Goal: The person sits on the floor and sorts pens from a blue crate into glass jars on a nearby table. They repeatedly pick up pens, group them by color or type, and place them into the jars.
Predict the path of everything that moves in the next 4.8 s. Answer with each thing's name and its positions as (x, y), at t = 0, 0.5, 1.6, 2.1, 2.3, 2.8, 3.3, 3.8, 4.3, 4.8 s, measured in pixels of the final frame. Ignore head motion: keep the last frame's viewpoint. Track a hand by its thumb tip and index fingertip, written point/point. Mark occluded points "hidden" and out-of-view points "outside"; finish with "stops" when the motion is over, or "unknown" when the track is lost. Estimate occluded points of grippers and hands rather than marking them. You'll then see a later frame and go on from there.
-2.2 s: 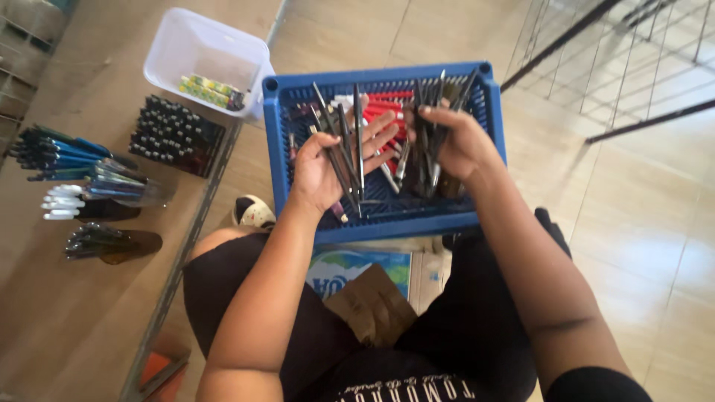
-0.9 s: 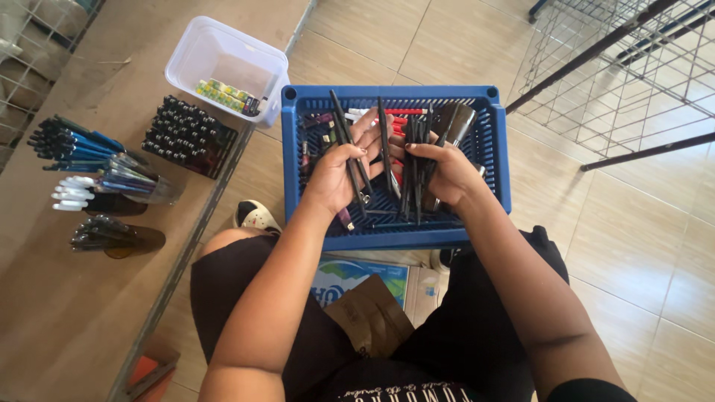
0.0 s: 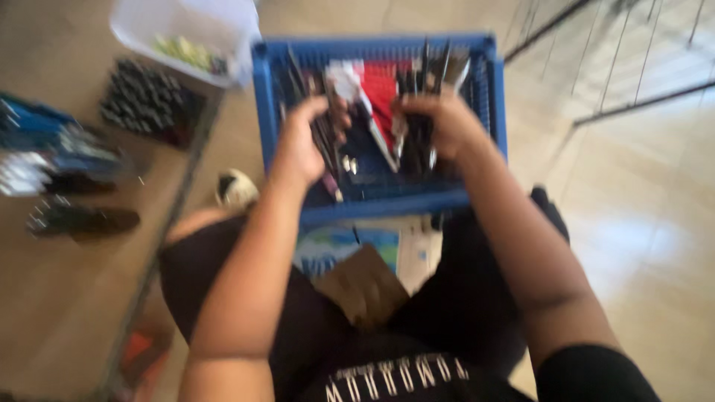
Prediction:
bunch of black pens: (374, 121) (374, 122) (295, 116) (294, 110) (297, 112) (297, 110) (295, 103) (346, 106) (333, 98) (331, 103)
single black pen: (356, 236) (356, 236) (356, 236) hidden hidden hidden (448, 268) (385, 20) hidden hidden
left hand: (321, 93)/(334, 83) (341, 115)/(375, 104) (321, 136)/(327, 129) (317, 134)/(317, 123) (324, 134)/(327, 124) (323, 119)/(327, 108) (317, 112)/(319, 102) (366, 119)/(378, 107) (344, 92)/(359, 75) (343, 98)/(358, 80)
right hand: (404, 102)/(404, 87) (357, 107)/(371, 65) (400, 230)/(393, 221) (360, 204)/(360, 197) (361, 208)/(364, 199) (437, 249)/(430, 239) (418, 169)/(411, 156) (379, 84)/(373, 88) (375, 89)/(367, 84) (384, 93)/(373, 93)

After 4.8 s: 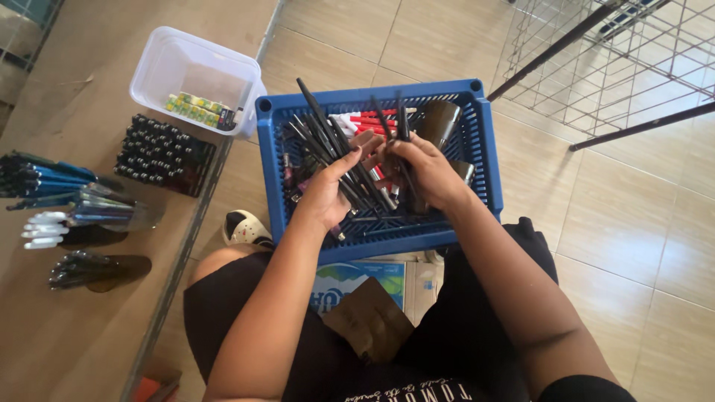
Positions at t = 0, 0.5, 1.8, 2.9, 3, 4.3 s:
bunch of black pens: (344, 156) (337, 151) (372, 155) (352, 160) (356, 161) (358, 161)
left hand: (355, 152)/(368, 134) (352, 153)/(363, 134) (379, 178)/(383, 182) (352, 159)/(366, 154) (351, 161)/(367, 158) (344, 156)/(368, 164)
right hand: (393, 146)/(383, 146) (378, 166)/(372, 152) (388, 151)/(388, 146) (365, 183)/(363, 176) (370, 176)/(368, 173) (365, 191)/(359, 174)

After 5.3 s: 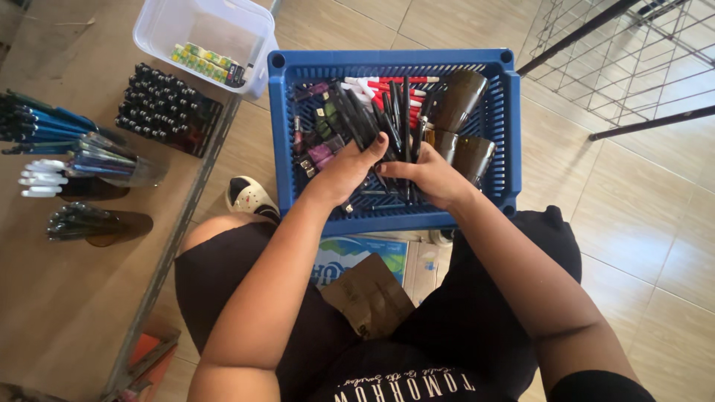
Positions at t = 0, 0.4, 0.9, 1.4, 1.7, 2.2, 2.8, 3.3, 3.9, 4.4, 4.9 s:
bunch of black pens: (380, 128) (467, 110) (471, 122) (552, 84) (537, 94) (482, 123) (414, 157) (403, 150) (320, 127) (453, 114) (381, 95)
left hand: (378, 140)/(395, 139) (430, 167)/(418, 108) (401, 152)/(433, 144) (480, 248)/(482, 214) (478, 243)/(468, 193) (470, 217)/(427, 165) (415, 147)/(408, 117) (425, 152)/(393, 122) (313, 105)/(303, 96) (466, 126)/(450, 106) (407, 102)/(409, 95)
right hand: (384, 171)/(378, 156) (453, 143)/(441, 131) (440, 145)/(442, 135) (527, 92)/(524, 85) (516, 97)/(513, 97) (452, 136)/(452, 133) (417, 196)/(413, 192) (413, 202)/(402, 191) (394, 143)/(361, 151) (436, 131)/(400, 125) (394, 168)/(391, 129)

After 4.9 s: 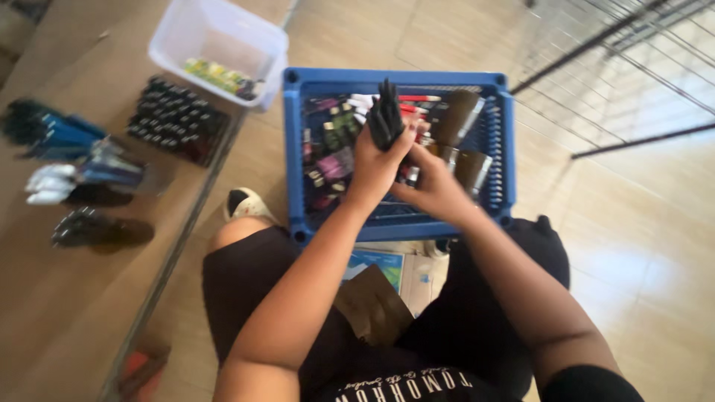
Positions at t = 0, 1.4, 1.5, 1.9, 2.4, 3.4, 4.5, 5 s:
bunch of black pens: (388, 121) (495, 138) (495, 137) (534, 108) (471, 137) (484, 147) (498, 156) (467, 149)
amber glass jar: (442, 160) (442, 160) (442, 160) (424, 171) (427, 178) (437, 177) (452, 188) (439, 170)
left hand: (412, 128)/(414, 121) (365, 123)/(369, 114) (392, 138)/(393, 126) (439, 200)/(426, 150) (443, 202)/(427, 155) (445, 198)/(425, 155) (458, 210)/(440, 170) (449, 191)/(426, 150)
right hand: (396, 188)/(394, 151) (482, 168)/(481, 164) (482, 170)/(478, 159) (491, 137)/(487, 131) (437, 156)/(439, 152) (459, 143)/(474, 119) (500, 133)/(494, 143) (476, 134)/(453, 133)

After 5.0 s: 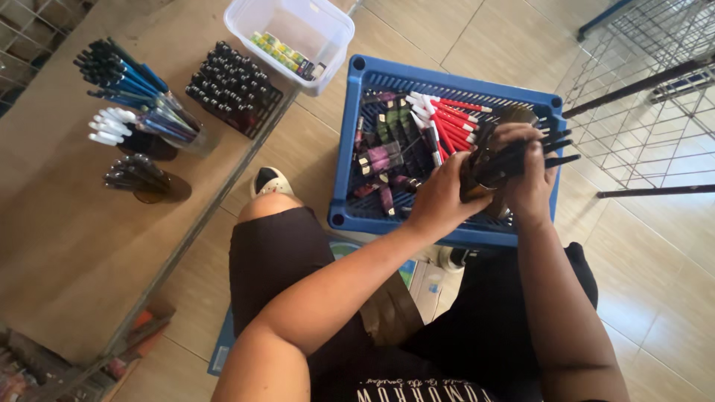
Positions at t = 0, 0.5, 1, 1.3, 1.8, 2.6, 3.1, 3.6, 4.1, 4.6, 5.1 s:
bunch of black pens: (516, 160) (405, 106) (307, 77) (315, 82) (324, 86) (349, 90) (352, 87) (354, 87) (361, 93) (377, 104) (298, 106)
amber glass jar: (478, 179) (398, 140) (325, 115) (332, 120) (337, 122) (359, 128) (361, 125) (363, 126) (363, 131) (374, 138) (309, 135)
clear gray pen: (431, 221) (431, 221) (431, 221) (431, 221) (431, 221) (431, 221) (431, 221) (428, 216) (449, 163) (474, 140) (386, 142)
thin pen refill: (431, 215) (431, 215) (431, 215) (431, 215) (431, 215) (431, 215) (423, 195) (439, 182) (458, 166) (469, 148) (376, 159)
red pen with white cap: (449, 126) (449, 126) (449, 126) (433, 136) (432, 155) (472, 148) (428, 168) stops
red pen with white cap: hidden hidden hidden (425, 154) (428, 199) (430, 157) (430, 157) (430, 157) (430, 157) hidden hidden
gray marker with black cap: (433, 151) (433, 151) (443, 177) (448, 190) (454, 207) (449, 187) stops
left hand: (490, 199)/(473, 156) (425, 146)/(396, 114) (355, 125)/(321, 102) (360, 128)/(326, 101) (366, 128)/(334, 102) (386, 138)/(353, 104) (389, 139)/(360, 110) (389, 140)/(362, 113) (391, 139)/(366, 104) (397, 150)/(372, 115) (324, 143)/(293, 124)
right hand: (531, 145)/(505, 141) (432, 157)/(429, 138) (423, 155)/(424, 148) (419, 156)/(427, 150) (421, 160)/(429, 158) (468, 156)/(478, 147) (431, 214)/(425, 202) (436, 221)/(435, 216) (465, 179)/(452, 164) (469, 165)/(453, 151) (398, 166)/(386, 139)

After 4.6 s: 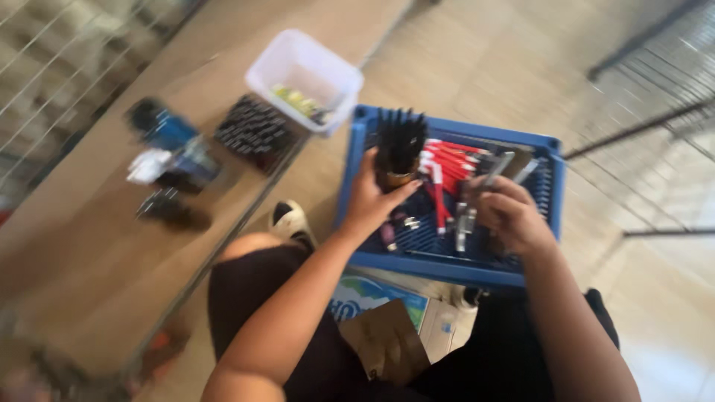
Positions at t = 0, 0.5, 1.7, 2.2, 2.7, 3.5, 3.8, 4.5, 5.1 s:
bunch of black pens: (400, 143) (328, 144) (334, 153) (343, 140) (440, 141) (461, 156) (463, 166) (473, 175) (511, 204)
amber glass jar: (397, 173) (331, 173) (336, 181) (350, 169) (434, 175) (450, 186) (451, 195) (455, 196) (490, 227)
clear gray pen: (492, 176) (412, 177) (180, 225) hidden hidden hidden hidden hidden hidden
thin pen refill: (487, 184) (413, 185) (212, 229) (441, 180) (490, 176) (486, 163) (489, 167) hidden hidden
left hand: (418, 184)/(395, 153) (350, 177)/(322, 160) (352, 185)/(325, 171) (373, 173)/(340, 151) (457, 183)/(432, 157) (468, 201)/(451, 164) (472, 209)/(456, 169) (467, 212)/(455, 167) (491, 248)/(482, 201)
right hand: (487, 200)/(472, 187) (421, 200)/(410, 175) (207, 244)/(200, 223) (451, 195)/(441, 189) (494, 186)/(488, 181) (485, 180)/(486, 156) (478, 184)/(482, 156) (497, 183)/(502, 155) (490, 204)/(497, 193)

